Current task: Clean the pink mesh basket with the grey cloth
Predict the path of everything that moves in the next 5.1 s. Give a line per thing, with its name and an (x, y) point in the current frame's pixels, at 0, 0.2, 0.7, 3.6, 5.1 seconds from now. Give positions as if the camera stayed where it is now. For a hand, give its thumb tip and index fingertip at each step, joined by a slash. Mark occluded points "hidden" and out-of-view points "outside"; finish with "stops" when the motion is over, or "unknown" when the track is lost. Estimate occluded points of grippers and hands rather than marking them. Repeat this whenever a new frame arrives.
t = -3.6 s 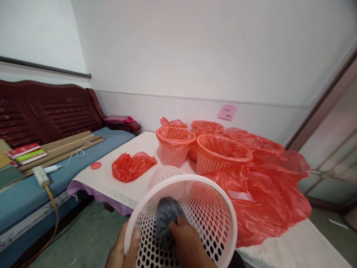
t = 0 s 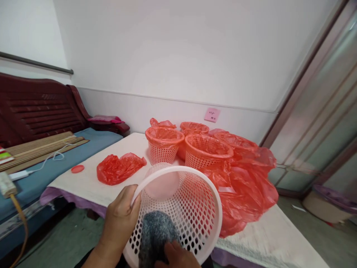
pink mesh basket: (173, 213) (172, 212) (165, 215) hidden (174, 211)
grey cloth: (156, 237) (180, 228) (195, 216) (162, 214) (183, 231)
right hand: (169, 258)/(166, 256) (191, 234)/(188, 239) (215, 217)/(204, 211) (169, 224)/(168, 225) (195, 218)/(190, 220)

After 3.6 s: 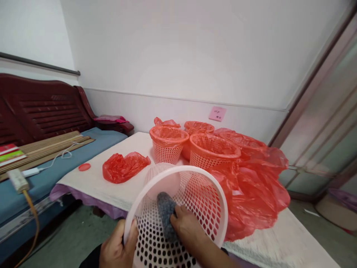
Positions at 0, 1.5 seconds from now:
grey cloth: (167, 214) (189, 233)
right hand: (174, 225)/(173, 225) (201, 220)/(196, 222)

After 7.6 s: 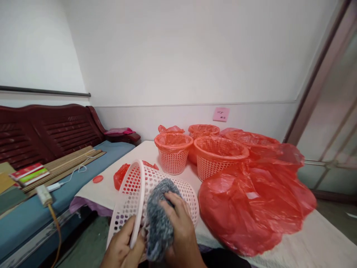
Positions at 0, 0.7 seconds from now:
right hand: (164, 228)/(158, 203) (169, 226)/(168, 207)

